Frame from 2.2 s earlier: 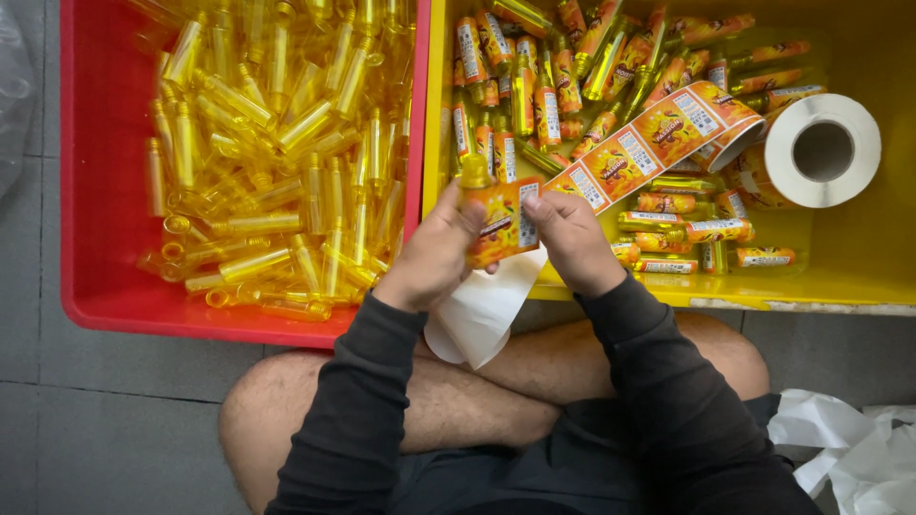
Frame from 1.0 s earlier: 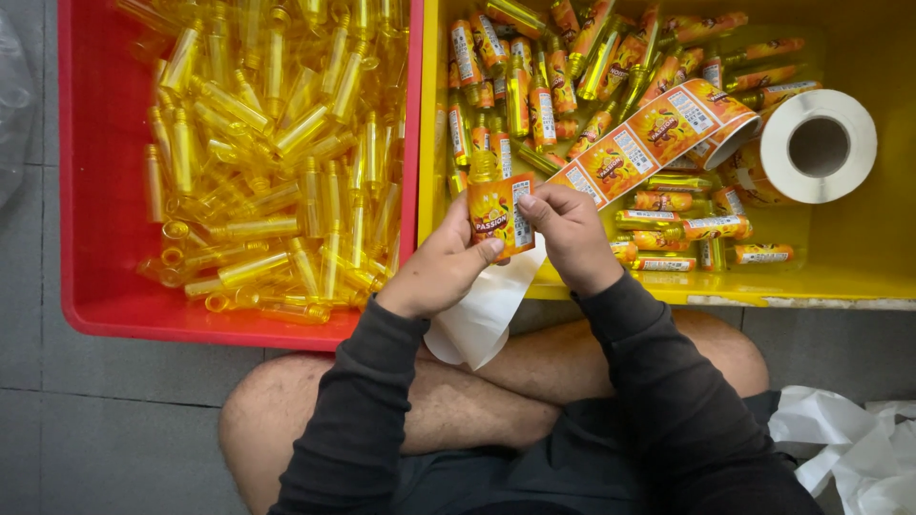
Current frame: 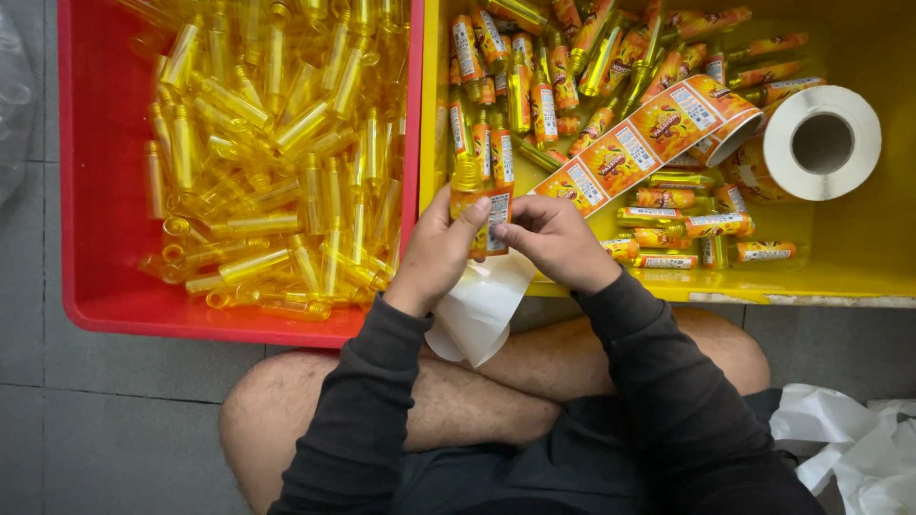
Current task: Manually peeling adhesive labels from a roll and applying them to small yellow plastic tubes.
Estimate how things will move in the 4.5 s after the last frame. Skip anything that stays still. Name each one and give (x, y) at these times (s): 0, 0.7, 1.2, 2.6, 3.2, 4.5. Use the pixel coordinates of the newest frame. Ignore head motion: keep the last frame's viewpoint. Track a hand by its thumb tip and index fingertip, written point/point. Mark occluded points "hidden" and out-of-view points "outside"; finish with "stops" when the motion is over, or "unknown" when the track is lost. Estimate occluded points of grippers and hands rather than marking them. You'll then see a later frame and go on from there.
yellow plastic tube: (469, 200) (472, 195) (468, 199) (463, 204) (466, 208) (463, 177)
orange adhesive label: (487, 220) (485, 207) (480, 207) (463, 205) (467, 215) (457, 188)
left hand: (486, 208)/(487, 191) (483, 207)/(490, 189) (495, 223)/(480, 176) (479, 233)/(472, 182) (491, 248)/(476, 183) (484, 217)/(466, 166)
right hand: (499, 231)/(495, 227) (489, 237)/(489, 202) (494, 235)/(497, 192) (511, 207)/(510, 191) (513, 205)/(512, 189) (524, 253)/(504, 218)

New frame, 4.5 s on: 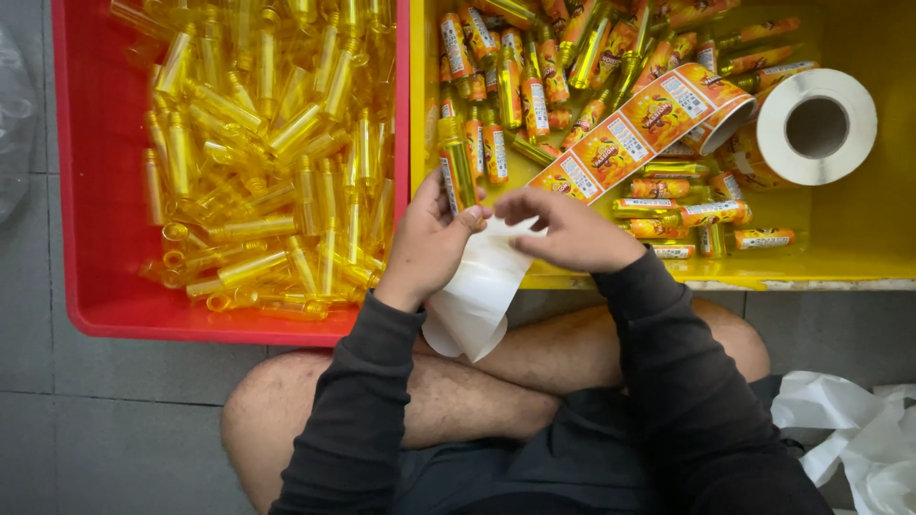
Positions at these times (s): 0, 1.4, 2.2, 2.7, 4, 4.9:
label strip with white backing: (587, 169) (606, 199) (584, 157) (538, 182) (519, 204) (494, 221)
orange adhesive label: (565, 182) (603, 200) (573, 144) (508, 198) (516, 210) (497, 237)
left hand: (478, 211)/(459, 161) (454, 187)/(461, 167) (475, 268)/(483, 188) (476, 230)/(464, 188) (478, 240)/(481, 218) (499, 264)/(505, 212)
right hand: (520, 246)/(500, 211) (515, 268)/(503, 256) (552, 215)/(551, 164) (517, 226)/(491, 224) (552, 211)/(520, 176) (510, 257)/(503, 241)

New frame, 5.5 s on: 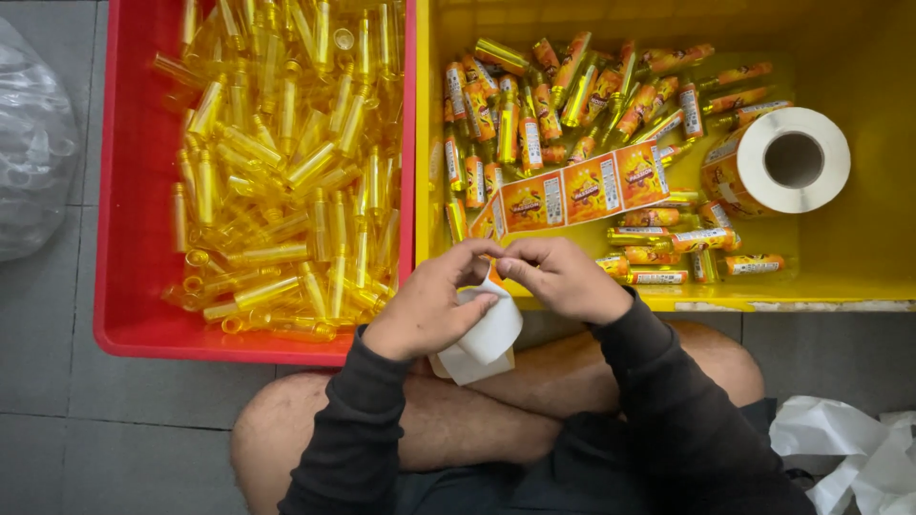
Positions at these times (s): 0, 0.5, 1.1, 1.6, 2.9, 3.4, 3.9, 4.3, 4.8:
label strip with white backing: (487, 236) (485, 235) (505, 237) (497, 224) stops
orange adhesive label: (494, 269) (548, 232) (618, 184) (303, 233) (561, 214) (557, 216) (542, 220) (532, 219) (533, 219)
yellow plastic tube: hidden hidden hidden hidden (424, 198) (464, 210) (473, 210) stops
left hand: (487, 301)/(501, 249) (488, 298)/(496, 254) (444, 322)/(438, 310) (304, 261)/(249, 210) (419, 224)/(396, 169) (475, 220)/(459, 182) (468, 212)/(465, 179) (472, 215)/(466, 180) (474, 220)/(472, 180)
right hand: (506, 269)/(501, 278) (504, 273)/(501, 283) (649, 164)/(643, 192) (322, 278)/(333, 206) (562, 218)/(567, 193) (564, 219)/(565, 194) (540, 221)/(544, 202) (529, 223)/(535, 205) (532, 224)/(536, 205)

